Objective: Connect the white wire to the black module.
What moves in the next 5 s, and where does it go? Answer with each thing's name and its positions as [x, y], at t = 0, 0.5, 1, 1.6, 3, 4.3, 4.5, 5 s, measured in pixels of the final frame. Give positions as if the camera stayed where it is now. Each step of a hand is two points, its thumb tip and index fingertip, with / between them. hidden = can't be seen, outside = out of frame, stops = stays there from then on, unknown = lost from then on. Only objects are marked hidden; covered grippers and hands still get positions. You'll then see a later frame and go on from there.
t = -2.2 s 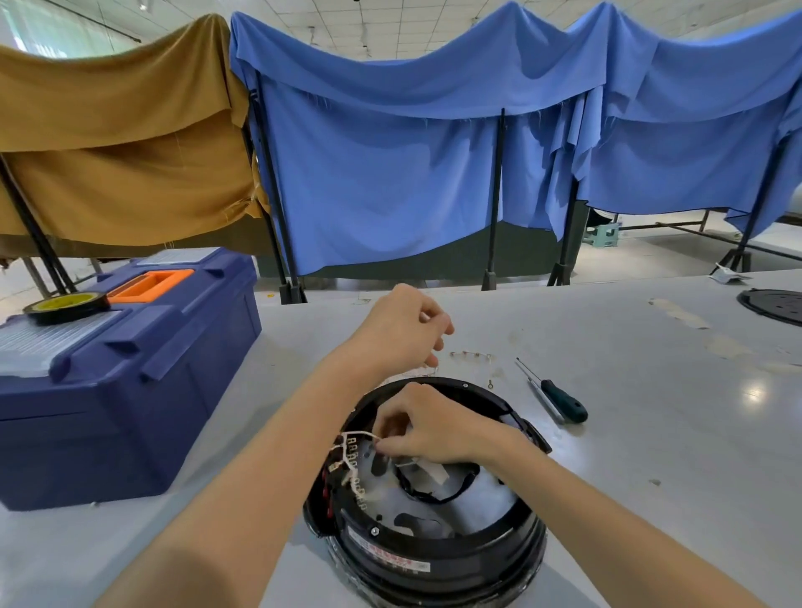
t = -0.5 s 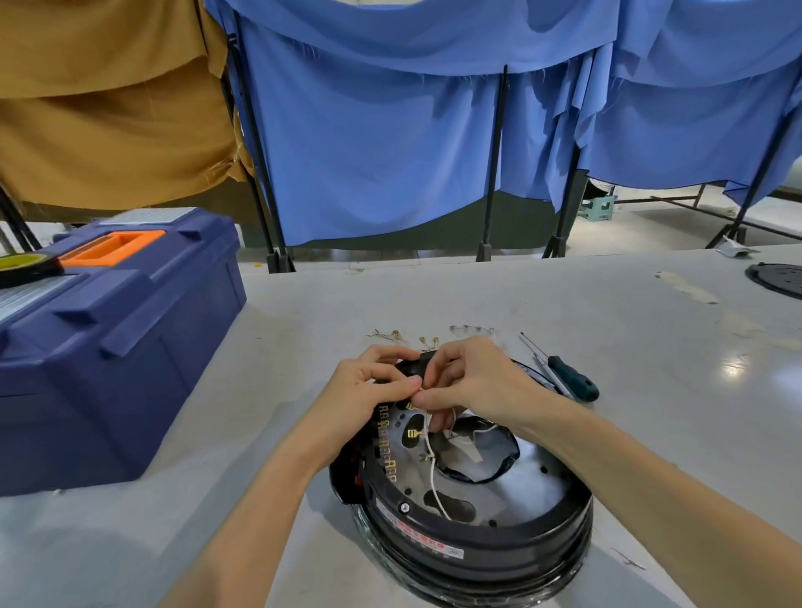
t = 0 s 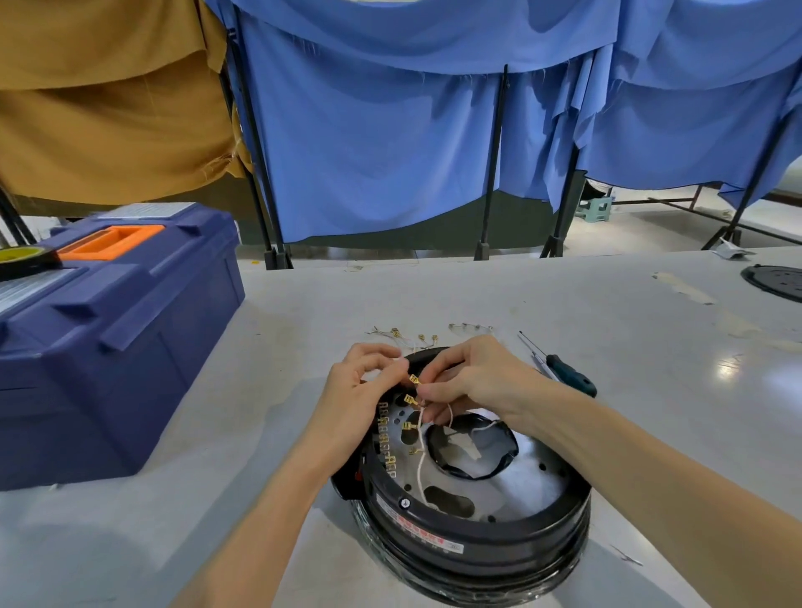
white wire with brass terminals and ring lug: [421, 439] [434, 453] [431, 453] [431, 454] [433, 448] [414, 453] stops
left hand: [408, 363]/[413, 381] [385, 368]/[342, 412] [376, 371]/[347, 421] [358, 388]/[342, 425] [379, 388]/[364, 427] [379, 386]/[362, 425] [383, 385]/[366, 423] [387, 388]/[354, 444]
right hand: [421, 397]/[423, 393] [419, 423]/[412, 424] [414, 421]/[411, 422] [418, 420]/[411, 421] [417, 414]/[411, 416] [412, 402]/[400, 409] [408, 404]/[401, 414] [403, 413]/[418, 433]

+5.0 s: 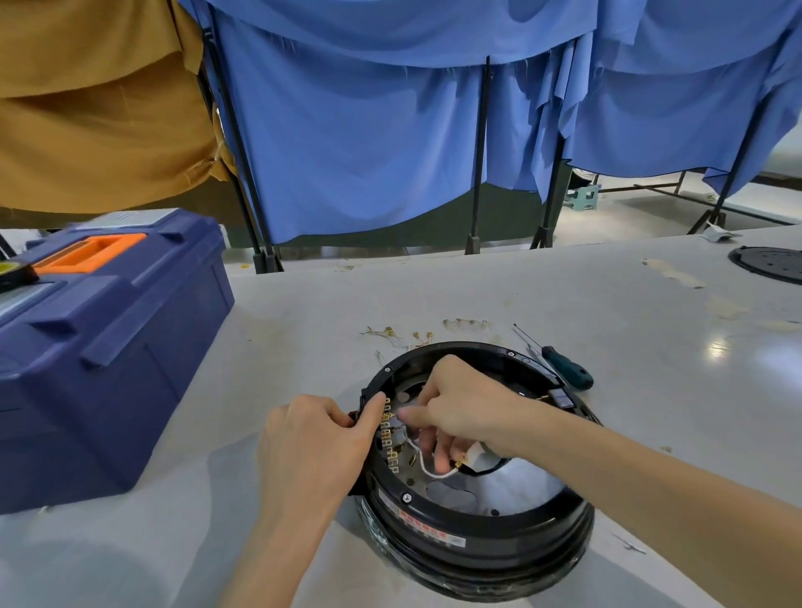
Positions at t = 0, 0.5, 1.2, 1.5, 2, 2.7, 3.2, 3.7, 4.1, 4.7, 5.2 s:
white wire with brass terminals and ring lug: [415, 449] [415, 454] [427, 459] [426, 459] [428, 461] [419, 464] [421, 460] [415, 453] stops
left hand: [383, 390]/[353, 449] [387, 400]/[352, 454] [384, 398]/[346, 453] [382, 397]/[344, 455] [380, 394]/[348, 448] [381, 398]/[348, 448] [382, 395]/[348, 447] [381, 390]/[367, 419] [378, 395]/[370, 423] [380, 395]/[365, 440] [381, 395]/[376, 424]
right hand: [401, 414]/[417, 433] [396, 427]/[405, 427] [414, 434]/[406, 438] [412, 435]/[404, 436] [413, 435]/[403, 438] [411, 425]/[404, 429] [409, 427]/[394, 430] [401, 414]/[407, 421] [408, 407]/[408, 413] [411, 411]/[415, 400] [411, 415]/[417, 401]

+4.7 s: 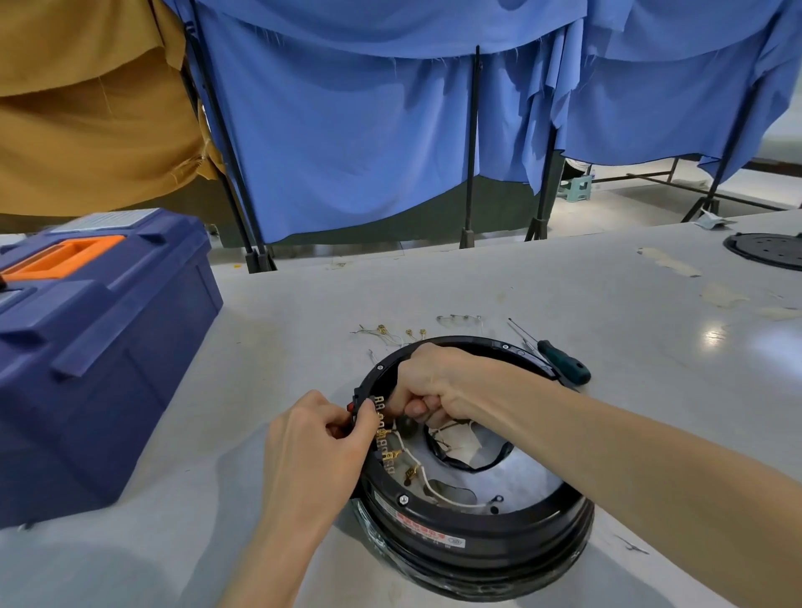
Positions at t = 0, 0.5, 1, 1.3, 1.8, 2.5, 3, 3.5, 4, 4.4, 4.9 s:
white wire with brass terminals and ring lug: [407, 454] [406, 454] [409, 458] [401, 456] [405, 468] [415, 469] [410, 470] [410, 467] [400, 457] stops
left hand: [371, 398]/[357, 445] [372, 398]/[367, 429] [380, 395]/[358, 428] [383, 414]/[338, 470] [382, 415]/[344, 469] [384, 411]/[348, 468] [380, 408]/[342, 465] [379, 408]/[343, 465] [393, 422]/[352, 481] [390, 422]/[354, 491] [386, 423]/[357, 494]
right hand: [404, 412]/[408, 402] [404, 417]/[410, 402] [401, 395]/[414, 403] [403, 448]/[423, 460] [408, 455]/[425, 457] [407, 452]/[414, 446] [405, 455]/[421, 446] [407, 452]/[416, 443] [407, 471]/[425, 472] [413, 470]/[415, 474] [412, 467]/[414, 469]

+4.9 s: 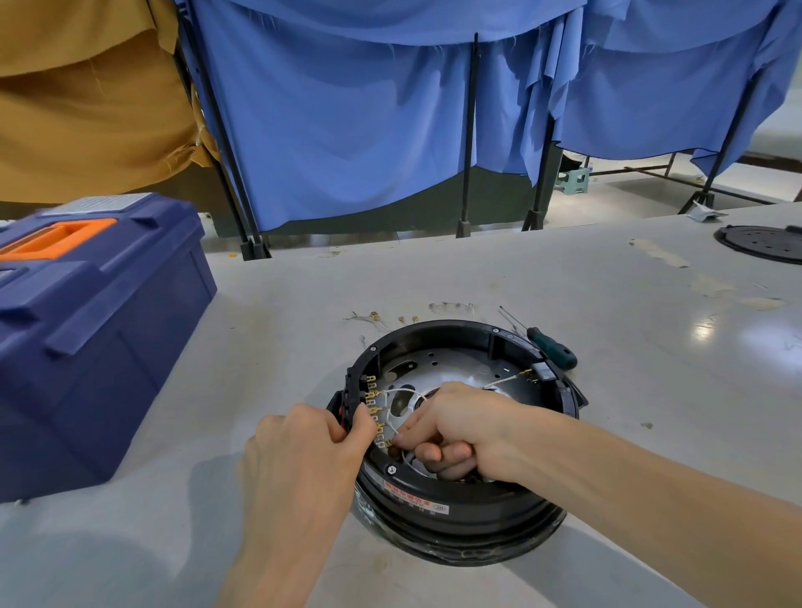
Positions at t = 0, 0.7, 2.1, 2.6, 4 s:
round black cooker base: [457, 443] [458, 442] [460, 440] [458, 437] [434, 423]
white wire with brass terminals and ring lug: [388, 439] [388, 439] [362, 437] stops
white wire with brass terminals: [452, 306] [452, 306] [452, 306] [452, 306] [420, 270]
left hand: [375, 401]/[346, 469] [371, 405]/[340, 472] [366, 401]/[319, 465] [369, 355]/[362, 341] [392, 324]/[374, 309]
right hand: [400, 445]/[401, 447] [396, 449]/[399, 447] [401, 418]/[418, 443] [469, 333]/[455, 326] [455, 279]/[452, 283]

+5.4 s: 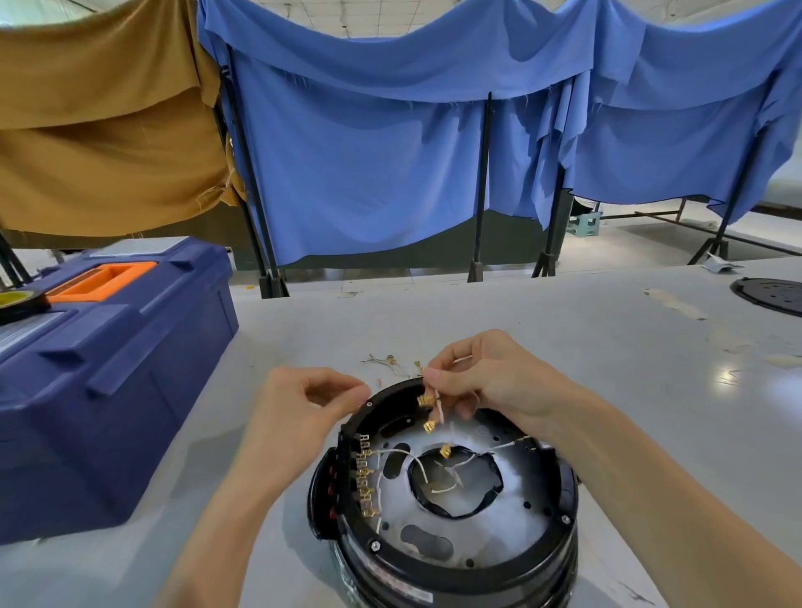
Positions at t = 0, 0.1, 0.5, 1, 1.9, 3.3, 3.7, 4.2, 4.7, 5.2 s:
round black cooker base: [451, 495] [451, 495] [450, 503] [451, 502] [455, 506] [453, 516] stops
white wire with brass terminals: [435, 411] [435, 433] [396, 469] [392, 472] [385, 477] [384, 479] [387, 478] [388, 467] [380, 474] [375, 473]
left hand: [370, 392]/[370, 393] [362, 402]/[350, 416] [347, 415]/[344, 455] [345, 421]/[343, 462] [337, 428]/[331, 474] [348, 427]/[332, 484] [346, 428]/[330, 489] [346, 427]/[329, 485] stops
right hand: [421, 380]/[427, 389] [410, 405]/[418, 415] [389, 441]/[391, 450] [381, 444]/[383, 451] [392, 439]/[383, 452] [379, 460]/[385, 471] [382, 466]/[383, 464] [381, 456]/[390, 458] stops

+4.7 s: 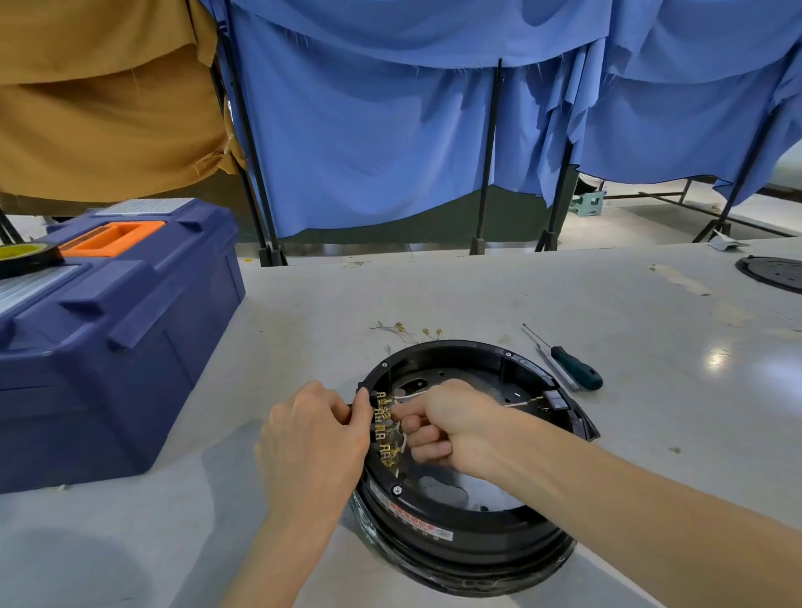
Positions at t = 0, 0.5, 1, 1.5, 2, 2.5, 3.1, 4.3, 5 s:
left hand: [365, 385]/[346, 434] [366, 386]/[348, 434] [365, 387]/[345, 437] [366, 388]/[346, 436] [365, 388]/[345, 437] [369, 386]/[350, 438] [372, 387]/[346, 436] [380, 402]/[357, 442] [380, 402]/[350, 451]
right hand: [398, 422]/[403, 414] [397, 418]/[406, 409] [402, 423]/[401, 423] [407, 419]/[391, 418] [400, 424]/[393, 425] [393, 425]/[396, 426] [395, 438]/[428, 438] [398, 435]/[409, 441] [403, 433]/[415, 421]

